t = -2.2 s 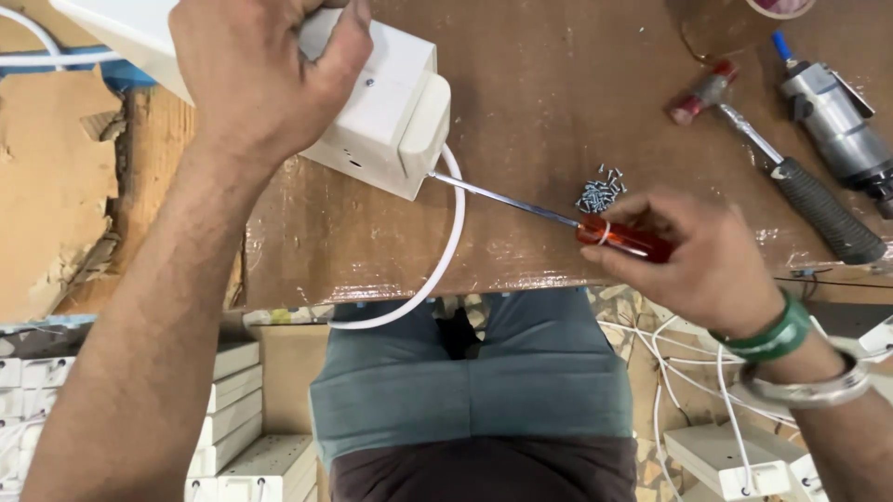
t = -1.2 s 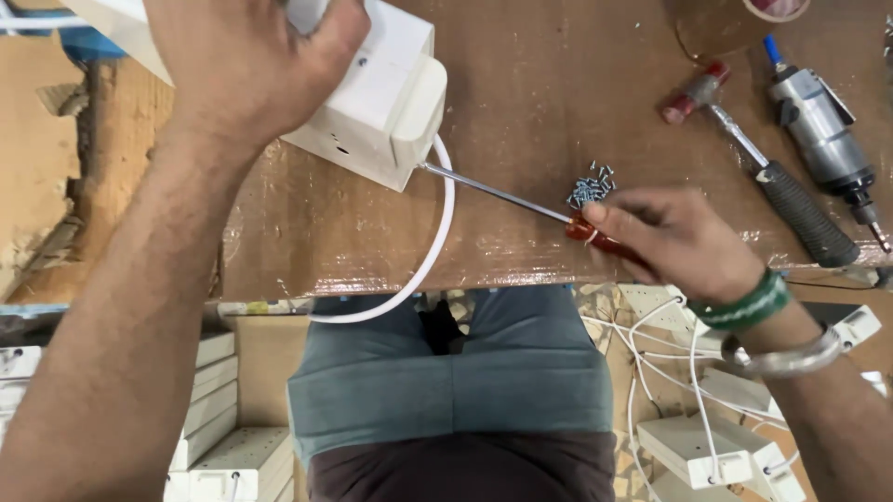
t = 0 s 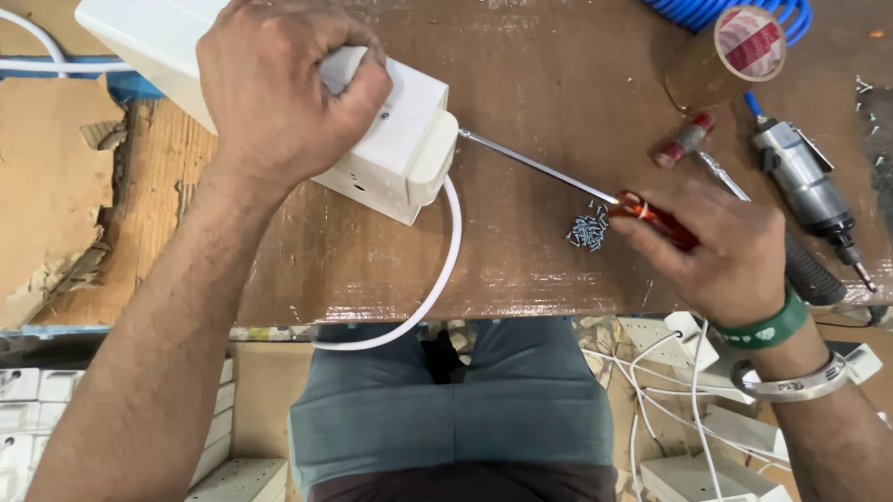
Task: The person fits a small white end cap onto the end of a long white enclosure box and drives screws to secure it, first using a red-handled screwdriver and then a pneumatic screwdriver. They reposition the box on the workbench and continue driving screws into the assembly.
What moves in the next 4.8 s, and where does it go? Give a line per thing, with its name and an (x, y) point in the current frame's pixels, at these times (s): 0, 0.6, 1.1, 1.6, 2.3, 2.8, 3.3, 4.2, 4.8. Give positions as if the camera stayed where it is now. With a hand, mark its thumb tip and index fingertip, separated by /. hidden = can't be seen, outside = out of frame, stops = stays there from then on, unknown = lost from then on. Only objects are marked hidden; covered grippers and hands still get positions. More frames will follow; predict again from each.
long white enclosure box with cable: (272, 86) (265, 88) (259, 79) (261, 78) (253, 66) (249, 76) (240, 71) (233, 72) (249, 84)
red-handled screwdriver: (608, 199) (595, 207) (600, 199) (598, 203) (600, 190) (603, 188) (600, 179) (595, 175) (589, 191)
left hand: (356, 62)/(366, 61) (351, 64)/(359, 63) (345, 59)/(356, 49) (345, 60)/(358, 54) (348, 58)/(349, 49) (335, 58)/(341, 52) (333, 60)/(338, 45) (326, 61)/(328, 46) (332, 61)/(343, 53)
right hand: (620, 225)/(643, 188) (631, 218)/(625, 217) (638, 205)/(626, 225) (638, 207)/(622, 226) (619, 223)/(633, 194) (616, 220)/(632, 185) (613, 212)/(631, 179) (605, 212)/(614, 189) (611, 210)/(629, 184)

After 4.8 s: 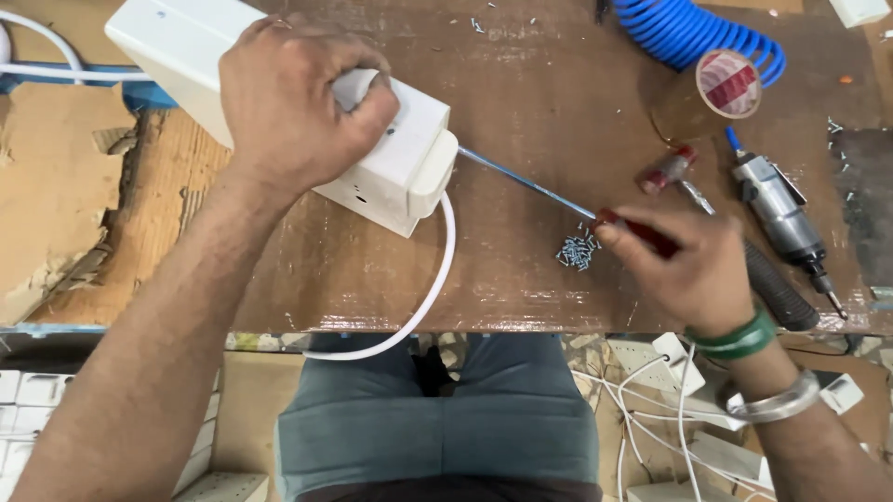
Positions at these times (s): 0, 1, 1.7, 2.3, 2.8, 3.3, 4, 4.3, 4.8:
long white enclosure box with cable: (286, 103) (290, 106) (289, 133) (291, 140) (293, 146) (333, 130) (335, 128) (330, 129) (326, 130)
red-handled screwdriver: (590, 216) (589, 219) (567, 214) (613, 216) (642, 218) (618, 238) (636, 232) (612, 299) (573, 292)
left hand: (362, 87)/(372, 80) (365, 90)/(371, 83) (363, 98)/(336, 71) unknown
right hand: (610, 234)/(628, 212) (622, 227)/(625, 241) (583, 235)/(591, 209) unknown

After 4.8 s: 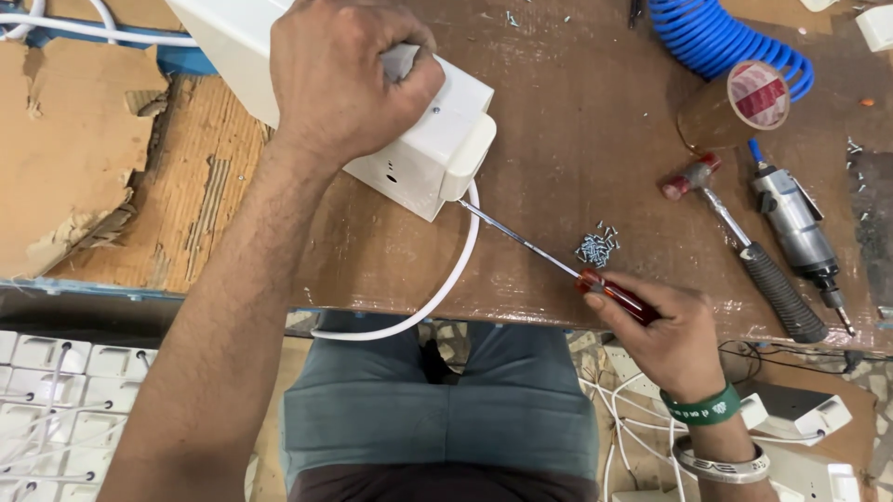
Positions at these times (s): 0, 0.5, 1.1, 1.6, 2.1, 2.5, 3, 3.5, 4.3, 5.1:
long white enclosure box with cable: (328, 84) (333, 86) (332, 87) (330, 91) (323, 93) (338, 76) (333, 81) (339, 92) (323, 87) (300, 76)
red-handled screwdriver: (576, 275) (587, 283) (544, 290) (566, 275) (569, 268) (560, 267) (564, 266) (568, 271) (585, 247) (401, 139)
left hand: (409, 59)/(420, 51) (415, 64)/(416, 61) (410, 61)/(411, 55) (413, 68)/(412, 63) (404, 76)/(408, 61) (393, 69)/(411, 53) (402, 74)/(413, 64) (422, 82)/(425, 65) (403, 70)/(407, 61) (388, 63)/(394, 55)
right hand: (595, 302)/(605, 276) (607, 308)/(618, 281) (560, 316)/(568, 296) (598, 273)/(585, 300) (594, 263)/(593, 291) (605, 265)/(592, 289) (604, 270)/(590, 292) (601, 279)/(587, 294) (602, 278)/(603, 284) (454, 149)/(455, 139)

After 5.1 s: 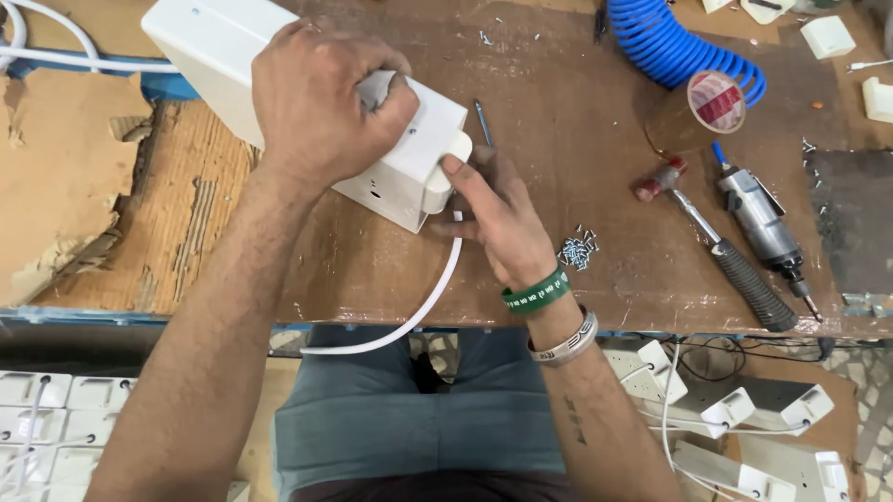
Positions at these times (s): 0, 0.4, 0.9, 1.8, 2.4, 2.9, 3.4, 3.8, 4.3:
long white enclosure box with cable: (307, 100) (309, 99) (310, 96) (425, 267) outside outside (710, 451) (763, 454) (770, 461)
left hand: (390, 86)/(394, 79) (386, 83)/(390, 74) (385, 72)/(395, 65) (493, 233)/(529, 195) (653, 379)/(657, 336) (694, 498)/(673, 465) (563, 416)/(564, 403) (552, 410)/(554, 399) (551, 406)/(553, 395)
right hand: (453, 163)/(451, 154) (457, 159)/(448, 154) (461, 166)/(458, 161) (373, 303)/(397, 283) outside outside outside outside outside

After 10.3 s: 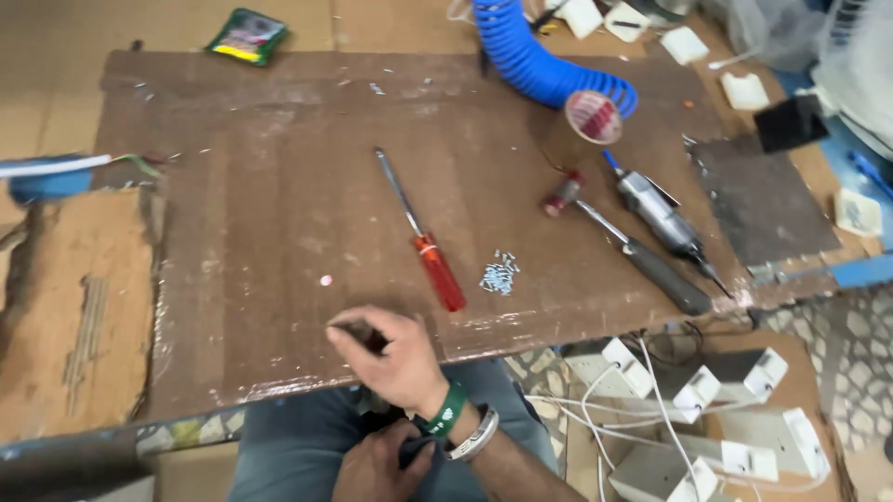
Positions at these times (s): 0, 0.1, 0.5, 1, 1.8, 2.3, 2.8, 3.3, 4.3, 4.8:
silver pneumatic screwdriver: (659, 215) (659, 215) (659, 215) (659, 215) (662, 206) (694, 208) (480, 214) (213, 249) (315, 268) (214, 252)
left hand: (430, 453)/(417, 429) (430, 453)/(419, 431) (428, 451)/(415, 431) (429, 462)/(411, 447) (411, 443)/(399, 438) (393, 466)/(382, 454) (212, 392)/(203, 377) outside outside unknown
right hand: (335, 333)/(338, 325) (333, 334)/(335, 326) (332, 337)/(334, 326) (357, 331)/(358, 322) (625, 256)/(653, 226) (669, 237)/(687, 230) (483, 300)/(481, 297) (292, 272)/(328, 252) (366, 293)/(351, 280) (284, 285)/(326, 263)

